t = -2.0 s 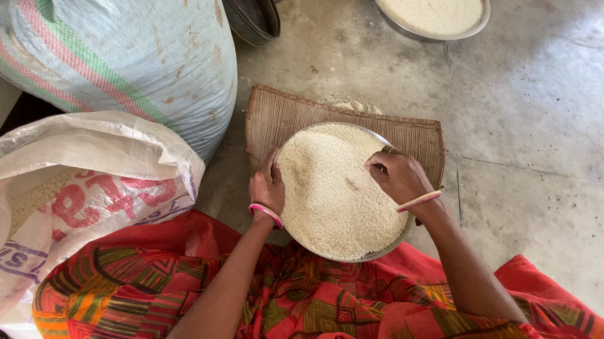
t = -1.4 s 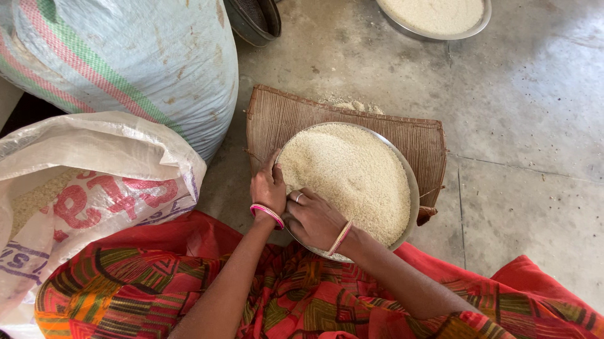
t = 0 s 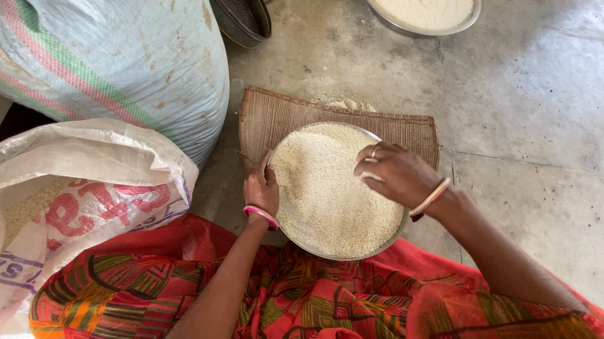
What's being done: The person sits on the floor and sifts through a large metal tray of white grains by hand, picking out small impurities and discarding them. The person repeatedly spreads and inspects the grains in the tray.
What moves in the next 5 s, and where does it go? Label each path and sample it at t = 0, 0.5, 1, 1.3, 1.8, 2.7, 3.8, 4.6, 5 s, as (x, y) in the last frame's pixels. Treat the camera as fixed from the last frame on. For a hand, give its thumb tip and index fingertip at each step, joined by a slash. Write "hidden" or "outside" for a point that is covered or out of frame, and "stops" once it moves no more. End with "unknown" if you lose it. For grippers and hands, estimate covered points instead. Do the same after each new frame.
left hand: (270, 166)/(270, 150) (272, 170)/(271, 152) (267, 177)/(265, 158) (269, 178)/(264, 153) (267, 171)/(262, 155) stops
right hand: (365, 179)/(359, 176) (403, 150)/(408, 142) (400, 154)/(398, 168) (397, 157)/(393, 164) (403, 155)/(399, 147) (376, 148)/(372, 138) (344, 198)/(332, 195) (314, 170)/(311, 164) (323, 167)/(323, 166)

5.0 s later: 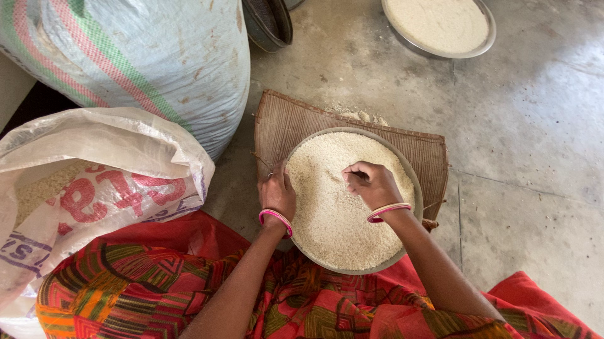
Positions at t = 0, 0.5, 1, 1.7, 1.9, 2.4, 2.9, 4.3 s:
right hand: (343, 175)/(342, 175) (366, 194)/(357, 191) (358, 196)/(352, 191) (472, 156)/(482, 151) (487, 157)/(485, 155) (371, 157)/(371, 147) (355, 220)/(342, 215) (413, 171)/(402, 168)

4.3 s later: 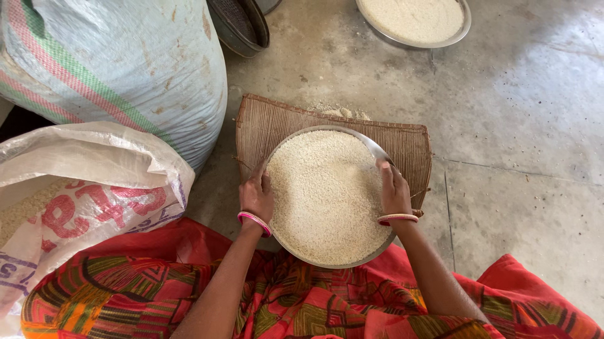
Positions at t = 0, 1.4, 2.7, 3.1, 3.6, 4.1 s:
right hand: (387, 163)/(379, 161) (363, 172)/(344, 141) (314, 197)/(312, 184) (314, 200)/(302, 192) (364, 165)/(360, 154) (319, 203)/(311, 193)

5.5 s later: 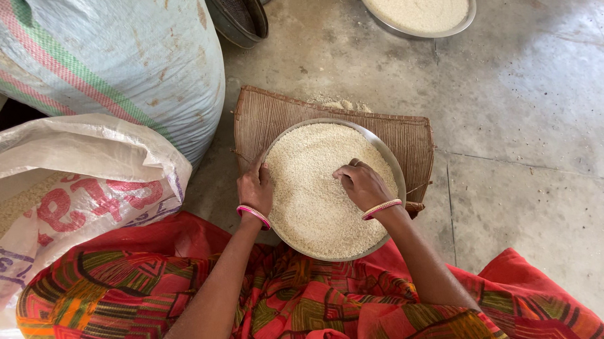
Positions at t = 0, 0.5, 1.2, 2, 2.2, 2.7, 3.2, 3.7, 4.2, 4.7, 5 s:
left hand: (265, 166)/(264, 153) (265, 166)/(265, 151) (266, 165)/(265, 152) (265, 165)/(265, 154) (266, 166)/(264, 153) (265, 166)/(264, 153) (263, 167)/(262, 153) (262, 167)/(263, 152) (260, 173)/(261, 171) (263, 165)/(263, 152) (264, 162)/(263, 149)
right hand: (342, 176)/(338, 178) (347, 175)/(343, 177) (328, 188)/(331, 190) (336, 179)/(331, 181) (333, 180)/(331, 180) (340, 179)/(345, 177) (395, 145)/(398, 144) (466, 146)/(485, 127) (346, 145)/(347, 136) (340, 131)/(331, 135) (321, 126)/(319, 124)

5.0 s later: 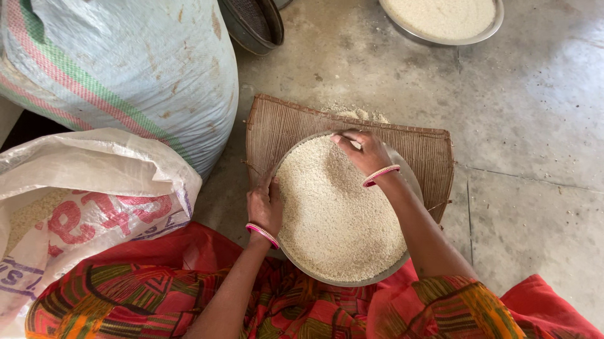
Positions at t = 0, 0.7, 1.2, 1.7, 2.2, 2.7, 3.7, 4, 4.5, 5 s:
right hand: (335, 139)/(334, 136) (342, 184)/(340, 183) (333, 204)/(332, 199) (429, 132)/(425, 133) (362, 174)/(361, 171) (332, 152)/(326, 146) (293, 163)/(290, 159) (284, 181)/(288, 177) (369, 165)/(364, 163) (357, 157)/(357, 147)

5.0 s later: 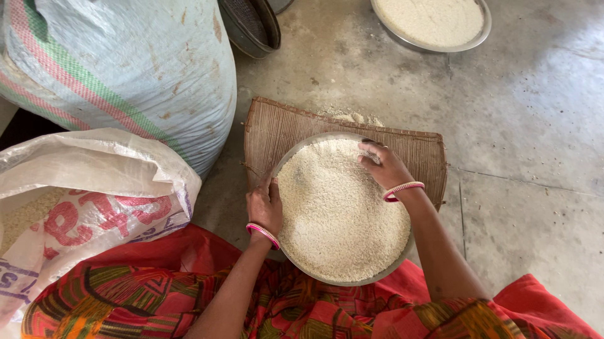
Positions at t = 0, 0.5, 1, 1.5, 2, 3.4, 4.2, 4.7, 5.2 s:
right hand: (357, 160)/(357, 151) (339, 175)/(337, 174) (373, 206)/(369, 205) (369, 214)/(369, 209) (367, 210)/(365, 211) (449, 136)/(443, 144) (289, 212)/(293, 206) (303, 221)/(298, 204) (277, 230)/(281, 203)

